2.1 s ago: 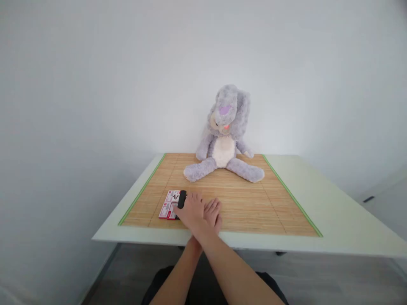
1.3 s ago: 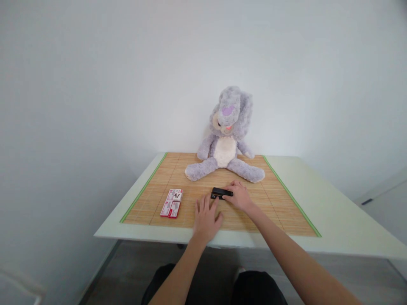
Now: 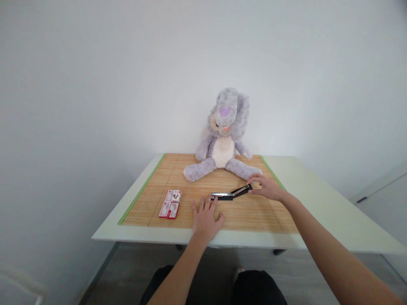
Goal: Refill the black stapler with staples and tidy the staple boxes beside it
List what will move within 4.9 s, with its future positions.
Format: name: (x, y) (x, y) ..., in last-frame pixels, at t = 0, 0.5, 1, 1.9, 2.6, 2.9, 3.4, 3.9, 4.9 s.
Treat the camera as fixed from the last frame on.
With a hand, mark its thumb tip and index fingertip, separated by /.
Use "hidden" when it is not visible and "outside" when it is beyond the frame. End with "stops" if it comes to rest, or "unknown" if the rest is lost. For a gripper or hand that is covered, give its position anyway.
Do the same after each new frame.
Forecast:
red and white staple box: (172, 210) (172, 210) (172, 210) (205, 211) (223, 210) (222, 210) (222, 211) (224, 210) (215, 212)
left hand: (221, 215)/(220, 197) (219, 214)/(218, 198) (213, 212)/(213, 199) (201, 217)/(204, 213) (217, 215)/(216, 207) (219, 216)/(217, 206) (219, 217)/(217, 207) (214, 214)/(215, 207) (213, 216)/(214, 206)
right hand: (250, 192)/(248, 186) (251, 199)/(250, 192) (253, 210)/(254, 198) (254, 211)/(254, 198) (250, 216)/(250, 208) (233, 220)/(232, 216) (231, 218)/(231, 212) (233, 216)/(229, 206) (217, 209)/(216, 211)

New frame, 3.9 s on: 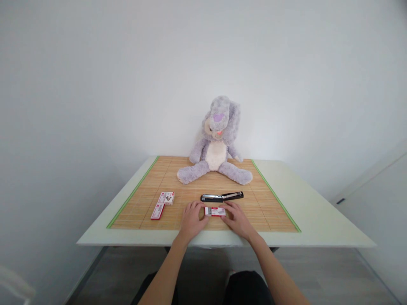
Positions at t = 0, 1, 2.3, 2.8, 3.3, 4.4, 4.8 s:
red and white staple box: (216, 211) (207, 213) (216, 212) (213, 213) (213, 212) (214, 215) (214, 217)
left hand: (206, 215)/(207, 208) (205, 217)/(206, 208) (206, 217)/(207, 210) (207, 218)/(209, 209) (207, 217)/(209, 209) (205, 205)/(205, 199) (205, 210)/(206, 203)
right hand: (224, 216)/(220, 207) (209, 210)/(208, 212) (224, 217)/(222, 210) (218, 218)/(216, 210) (218, 218)/(216, 209) (219, 220)/(217, 212) (219, 222)/(218, 213)

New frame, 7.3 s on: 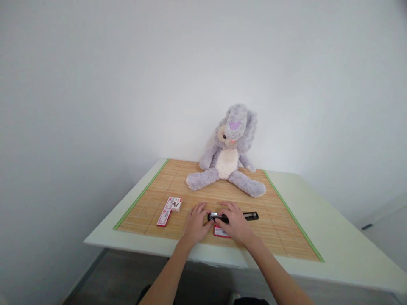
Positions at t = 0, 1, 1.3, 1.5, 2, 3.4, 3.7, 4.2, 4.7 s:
black stapler: (231, 217) (227, 217) (223, 216) (223, 216) (221, 215) (234, 223) (233, 223) (229, 221) (230, 221)
red and white staple box: (221, 231) (221, 231) (221, 231) (221, 231) (221, 231) (215, 224) (216, 224) (222, 226) (224, 226)
left hand: (211, 222)/(213, 214) (212, 222)/(213, 214) (212, 222)/(213, 213) (212, 222)/(213, 213) (212, 222)/(212, 214) (216, 235)/(211, 225) (214, 235)/(216, 216) (220, 237)/(221, 218) (221, 237)/(222, 219)
right hand: (218, 220)/(219, 218) (247, 213)/(244, 205) (234, 210)/(233, 203) (227, 211)/(226, 204) (221, 218)/(219, 211) (235, 240)/(237, 231) (235, 241)/(236, 230) (234, 239)/(232, 227) (235, 239)/(232, 227)

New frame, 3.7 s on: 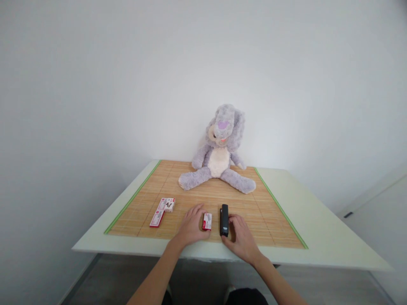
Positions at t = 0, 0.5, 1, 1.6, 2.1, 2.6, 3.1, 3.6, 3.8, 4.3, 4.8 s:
red and white staple box: (207, 221) (213, 223) (215, 222) (218, 231) stops
red and white staple box: (163, 204) (163, 204) (163, 204) (163, 204) (162, 204) (207, 219) (211, 221) (213, 222) stops
left hand: (207, 232)/(208, 214) (213, 234)/(213, 216) (214, 234)/(214, 217) (195, 212)/(195, 205) (165, 206)/(156, 206) (208, 224)/(204, 221) (207, 225)/(206, 220) (210, 225)/(212, 219) stops

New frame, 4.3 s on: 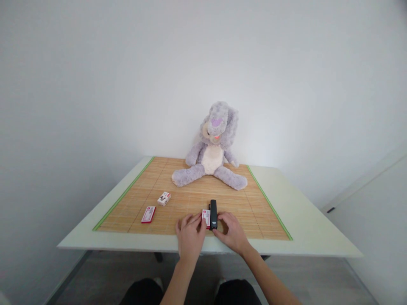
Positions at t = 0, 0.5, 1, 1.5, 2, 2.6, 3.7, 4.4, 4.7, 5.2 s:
red and white staple box: (148, 214) (148, 214) (148, 214) (180, 215) (206, 217) stops
small white printed staple box: (164, 198) (164, 198) (164, 198) (164, 198) (164, 198) (164, 198) (171, 199) (202, 202) (206, 205) (207, 206)
left hand: (204, 221)/(206, 216) (204, 221)/(206, 215) (175, 219)/(168, 211) (181, 221)/(176, 220) (206, 224)/(202, 219) (206, 224)/(206, 217) (170, 204)/(164, 201) (198, 201)/(197, 197) (203, 202)/(204, 199) (202, 202)/(204, 200)
right hand: (216, 231)/(217, 222) (217, 230)/(217, 222) (217, 231)/(218, 219) (216, 231)/(218, 219) (216, 230)/(218, 219) (216, 230)/(218, 220) (216, 231)/(219, 220) (216, 230)/(218, 217) (214, 231)/(217, 212) (213, 231)/(217, 213)

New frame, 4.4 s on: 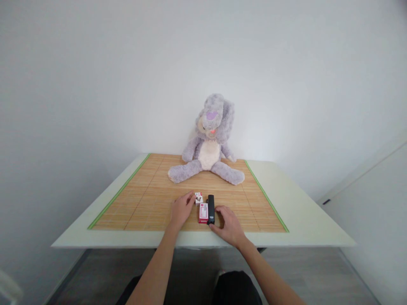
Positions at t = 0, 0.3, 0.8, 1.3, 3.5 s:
black stapler: (211, 209) (211, 209) (212, 209) (212, 210) (252, 207)
red and white staple box: (203, 222) (203, 222) (203, 222) hidden (248, 220)
red and white staple box: (203, 219) (203, 219) (203, 219) hidden (248, 216)
red and white staple box: (203, 212) (203, 212) (203, 212) (206, 215) (247, 211)
small white printed staple box: (198, 197) (203, 201) (204, 201) (203, 202) (241, 200)
left hand: (195, 196)/(194, 193) (200, 197)/(201, 194) (199, 198)/(201, 195) (203, 205)/(200, 198) (242, 220)/(237, 201)
right hand: (213, 225)/(215, 212) (211, 226)/(214, 207) (211, 226)/(214, 208) (208, 227)/(212, 205) (252, 224)/(253, 205)

